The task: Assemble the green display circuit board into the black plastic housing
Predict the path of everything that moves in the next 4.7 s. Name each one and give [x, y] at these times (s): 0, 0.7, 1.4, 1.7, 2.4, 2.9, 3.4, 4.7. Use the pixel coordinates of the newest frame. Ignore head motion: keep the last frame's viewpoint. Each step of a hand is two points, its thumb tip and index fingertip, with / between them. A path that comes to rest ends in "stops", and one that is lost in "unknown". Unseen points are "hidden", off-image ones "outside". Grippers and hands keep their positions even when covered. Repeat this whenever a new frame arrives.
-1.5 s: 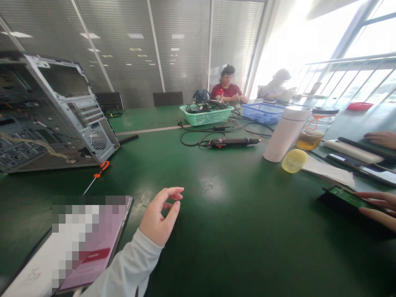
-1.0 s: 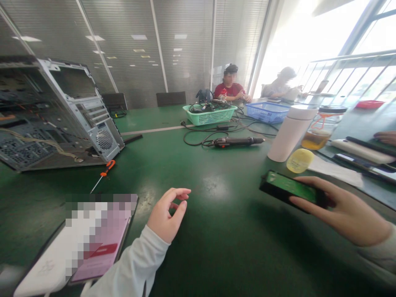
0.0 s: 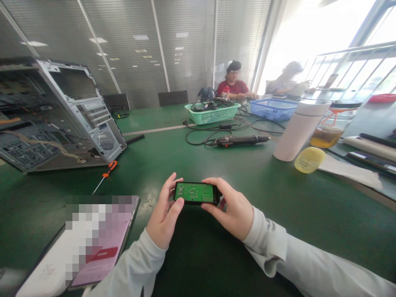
black plastic housing: [197, 195] [201, 210] [203, 196] [204, 198] [207, 200] [208, 206] [213, 216] [211, 184]
green display circuit board: [195, 192] hidden hidden [203, 194] [205, 198] [203, 198] [198, 209] [171, 192]
left hand: [180, 196]/[174, 175] [182, 194]/[182, 207] [192, 198]/[186, 194] [196, 211]/[188, 195] [197, 210]/[188, 204] [193, 202]/[187, 201] [199, 215]/[201, 204] [166, 188]/[183, 190]
right hand: [205, 203]/[203, 184] [209, 190]/[209, 211] [217, 179]/[208, 189] [205, 203]/[205, 180] [206, 209]/[208, 189] [205, 206]/[206, 190] [203, 209]/[205, 203] [219, 184]/[205, 203]

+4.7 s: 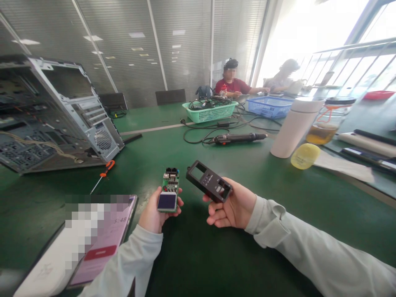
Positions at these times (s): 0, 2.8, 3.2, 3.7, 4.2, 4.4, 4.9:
black plastic housing: [209, 181] [359, 198] stops
green display circuit board: [169, 191] [174, 193] [190, 225] [194, 199] [194, 197] [194, 205] [194, 204]
left hand: [164, 186]/[180, 188] [168, 187]/[184, 193] [193, 204]/[192, 223] [176, 185]/[189, 201] [179, 186]/[190, 196] [186, 195]/[185, 187] [192, 203]/[187, 184]
right hand: [217, 181]/[202, 201] [209, 231]/[198, 210] [190, 197]/[197, 209] [205, 186]/[191, 207] [200, 189]/[194, 195] [196, 198]/[194, 197] [188, 208]/[190, 200]

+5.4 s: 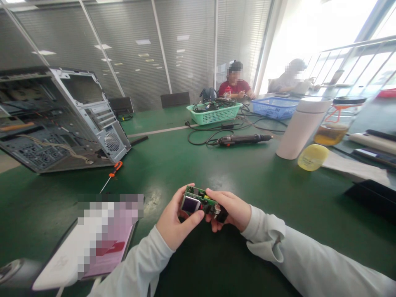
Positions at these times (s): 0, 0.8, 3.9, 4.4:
black plastic housing: [373, 198] [373, 198] [369, 200] [208, 206]
green display circuit board: [204, 204] [201, 207] [378, 193] [208, 203]
left hand: [202, 210]/[193, 186] [200, 211]/[195, 191] [200, 210]/[203, 199] [202, 215]/[196, 184]
right hand: [204, 191]/[199, 207] [201, 194]/[197, 207] [354, 196]/[362, 188] [215, 212]/[209, 195]

